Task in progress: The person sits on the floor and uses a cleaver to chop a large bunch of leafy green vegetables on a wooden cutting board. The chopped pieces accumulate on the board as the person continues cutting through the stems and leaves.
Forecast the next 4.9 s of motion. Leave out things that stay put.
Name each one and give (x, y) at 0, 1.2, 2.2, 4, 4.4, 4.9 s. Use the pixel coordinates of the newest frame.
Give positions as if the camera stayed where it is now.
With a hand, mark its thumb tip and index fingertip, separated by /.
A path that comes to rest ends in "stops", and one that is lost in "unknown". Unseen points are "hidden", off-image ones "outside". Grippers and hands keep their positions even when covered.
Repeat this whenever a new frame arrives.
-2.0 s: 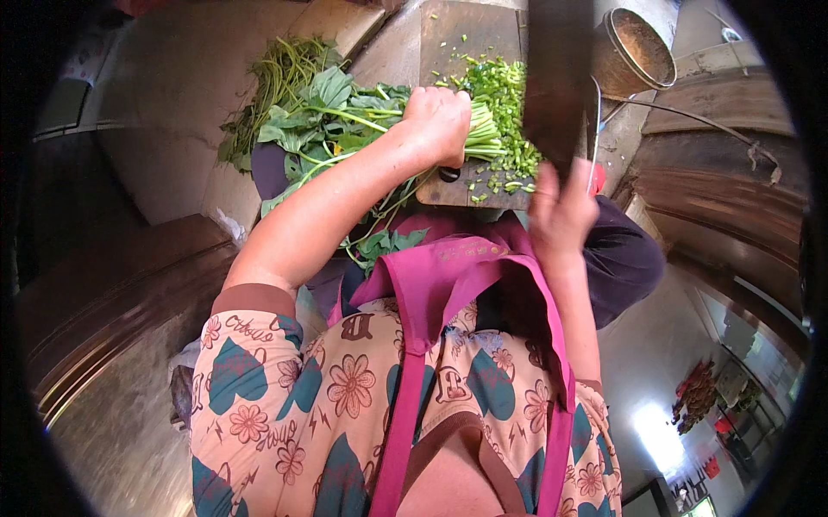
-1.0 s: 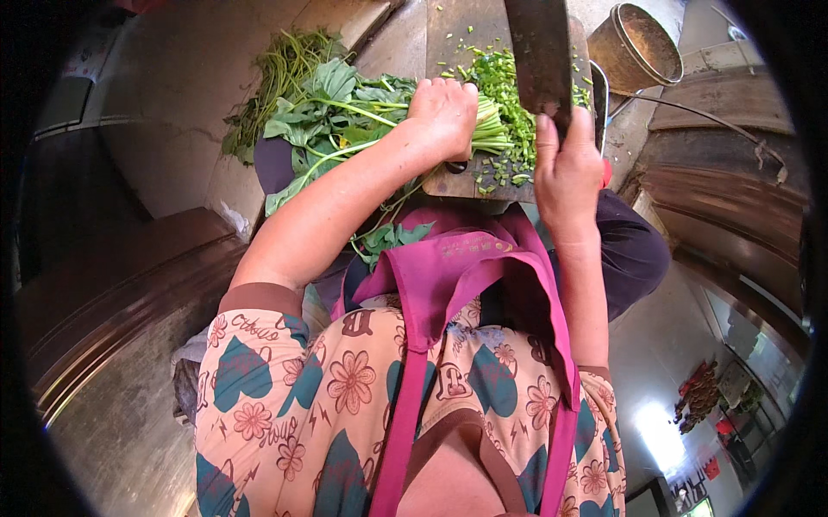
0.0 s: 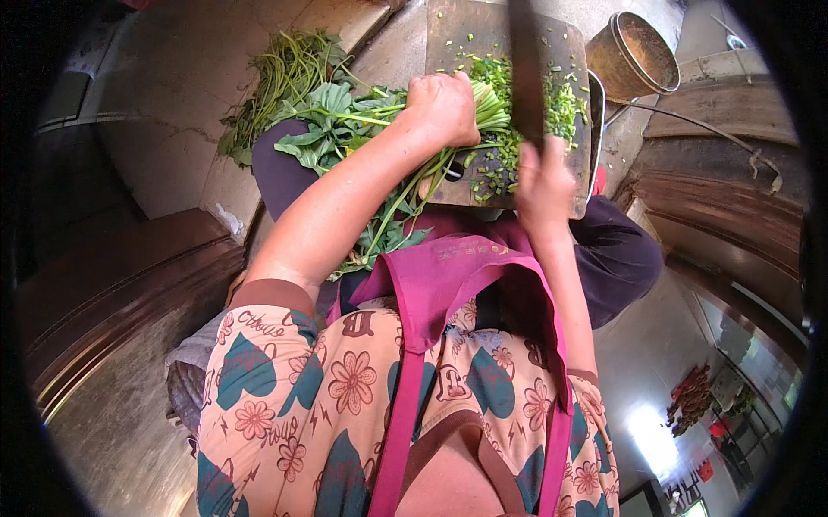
steel cleaver: (527, 78) (489, 68) (471, 56) (483, 80) (488, 74) (495, 88)
bunch of leafy green stems: (388, 123) (379, 125) (379, 122) (382, 123) (373, 120) (370, 125)
left hand: (467, 127)/(449, 90) (461, 131)/(452, 89) (458, 130)/(453, 92) (455, 130)/(450, 94) (445, 143)/(460, 107) (445, 141)/(446, 101)
right hand: (535, 144)/(552, 139) (508, 129)/(525, 127) (500, 95)/(517, 97) (500, 140)/(517, 140) (509, 129)/(527, 129) (502, 150)/(520, 150)

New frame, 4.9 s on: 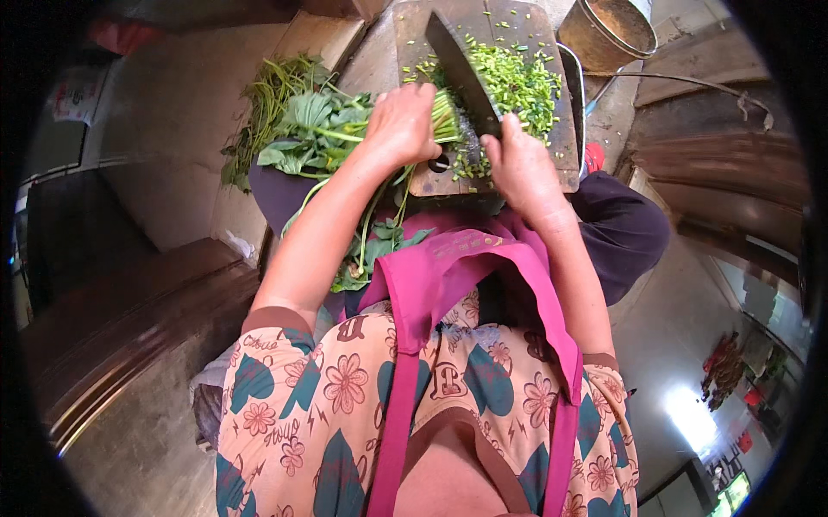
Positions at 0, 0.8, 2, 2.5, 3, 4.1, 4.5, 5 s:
steel cleaver: (466, 80) (473, 127) (515, 71) (466, 163) (457, 81) (577, 87) (571, 89) (559, 70)
bunch of leafy green stems: (356, 137) (369, 165) (346, 194) (342, 199) (345, 198) (379, 152) (365, 138) (405, 85)
wooden cutting board: (484, 100) (484, 100) (446, 114) (457, 117) (452, 112) (490, 96) (486, 93) (481, 89)
pile of chopped green stems: (515, 90) (515, 100) (538, 81) (545, 115) (545, 115) hidden hidden hidden
left hand: (430, 141)/(424, 102) (418, 148)/(409, 105) (383, 182)/(379, 136) (377, 186)/(373, 144) (378, 184)/(374, 144) (426, 140)/(413, 97) (438, 140)/(430, 91) (492, 114)/(495, 74)
right hand: (484, 139)/(502, 137) (489, 189)/(507, 186) (527, 124)/(544, 124) (514, 222)/(530, 213) (483, 138)/(499, 126) (572, 139)/(589, 135) (562, 143)/(579, 144) (564, 134)/(581, 128)

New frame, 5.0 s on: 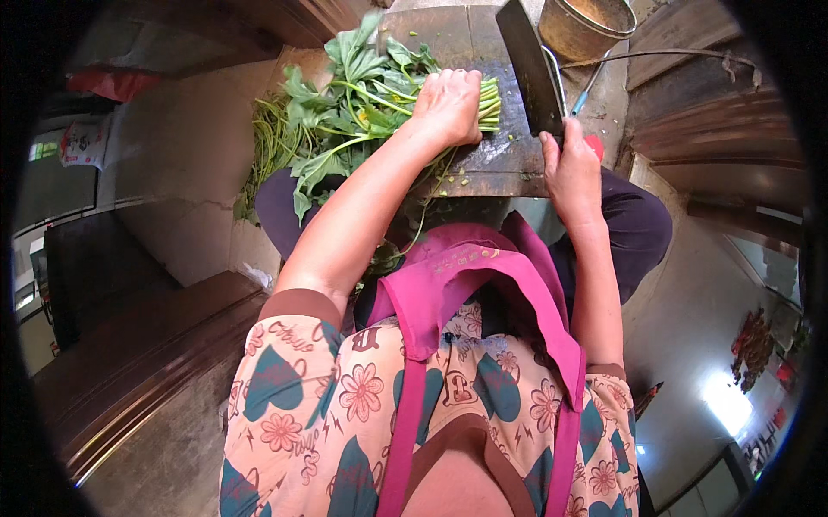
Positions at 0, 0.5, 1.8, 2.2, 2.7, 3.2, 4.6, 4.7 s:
steel cleaver: (532, 71) (519, 114) (506, 98) (486, 64) (513, 111) (477, 56) (497, 43) (482, 50)
left hand: (475, 126)/(472, 85) (473, 127)/(463, 94) (474, 118)/(466, 92) (468, 113)/(463, 90) (466, 134)/(451, 88) (469, 136)/(460, 99) (470, 129)/(457, 93) (470, 129)/(458, 90)
right hand: (546, 135)/(562, 127) (542, 181)/(556, 176) (534, 157)/(545, 151) (511, 107)/(523, 105) (534, 171)/(548, 168) (501, 97)/(513, 96) (514, 71)/(530, 63) (505, 86)/(522, 73)

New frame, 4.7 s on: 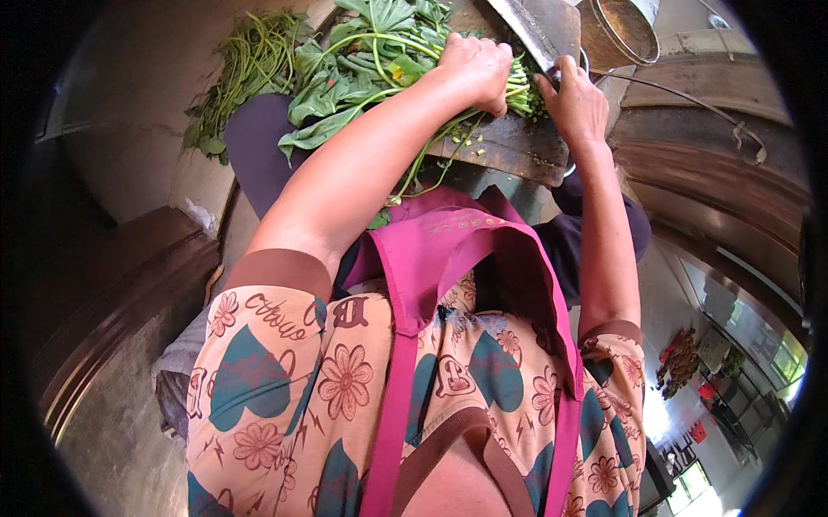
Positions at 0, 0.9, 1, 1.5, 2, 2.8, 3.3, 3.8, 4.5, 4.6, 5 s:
steel cleaver: (527, 32) (528, 53) (528, 53) (528, 53) (525, 47) (558, 67) (571, 68) (535, 72) (549, 110) (545, 110) (527, 57)
single thin green stem with small leaves: (442, 168) (483, 200) (499, 198) (669, 185) hidden hidden hidden hidden hidden hidden hidden
left hand: (495, 103)/(493, 61) (488, 118)/(489, 60) (488, 115)/(490, 62) (486, 106)/(488, 61) (487, 106)/(486, 62) (490, 104)/(489, 63) stops
right hand: (542, 74)/(562, 69) (540, 184)/(536, 171) (554, 183)/(550, 171) (679, 229)/(682, 231) (555, 111)/(566, 89) (572, 118)/(590, 110) (591, 137)/(596, 128) (557, 125)/(567, 122) (562, 167)/(573, 169) (553, 165)/(564, 165) (543, 96)/(554, 100)

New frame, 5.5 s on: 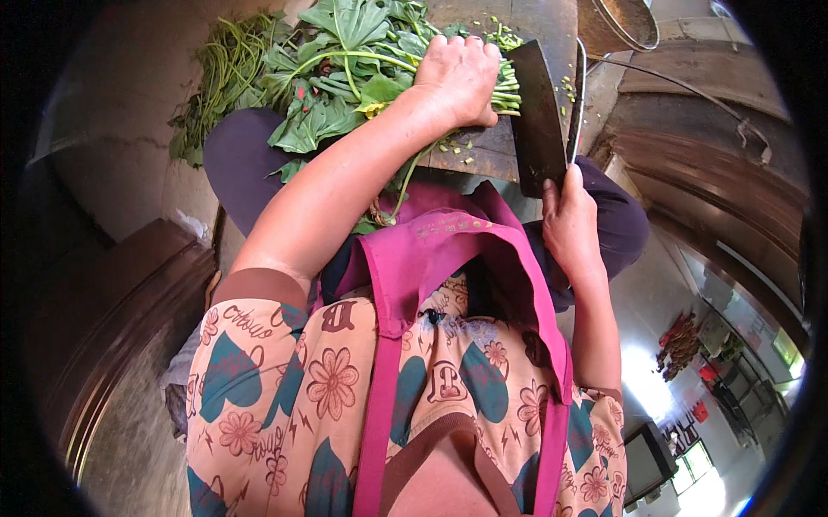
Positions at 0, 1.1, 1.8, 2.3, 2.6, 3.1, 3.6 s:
steel cleaver: (537, 119) (525, 48) (531, 88) (513, 70) (505, 39) (534, 91) (521, 74)
left hand: (485, 108)/(479, 61) (492, 116)/(488, 69) (493, 121)/(486, 71) (483, 104)/(475, 58) (485, 111)/(483, 66) (486, 101)/(473, 49) (470, 118)/(471, 68)
right hand: (549, 179)/(560, 178) (534, 86)/(550, 90) (537, 146)/(553, 148) (535, 136)/(544, 127) (517, 83)/(527, 77) (545, 151)/(561, 151) (534, 125)/(546, 123)

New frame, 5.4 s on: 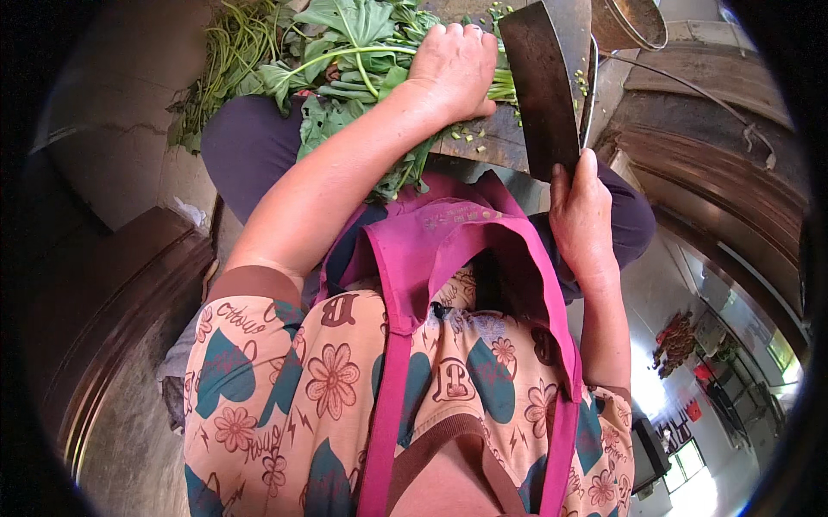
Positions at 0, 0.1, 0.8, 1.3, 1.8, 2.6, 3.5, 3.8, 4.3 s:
steel cleaver: (542, 93) (532, 81) (512, 78) (531, 49) (524, 83) (547, 65) (551, 45) (537, 100) (488, 21)
left hand: (486, 97)/(477, 50) (483, 100)/(476, 51) (483, 95)/(473, 48) (478, 81)/(460, 38) (468, 101)/(461, 48) (477, 91)/(463, 46) (479, 91)/(461, 40) (484, 99)/(468, 45) (472, 90)/(460, 39)
right hand: (559, 163)/(575, 164) (542, 135)/(557, 134) (535, 138)/(543, 136) (548, 97)/(565, 100) (542, 165)/(557, 165) (565, 138)/(582, 139) (559, 86)/(576, 86) (554, 173)/(567, 169) (506, 74)/(518, 67)

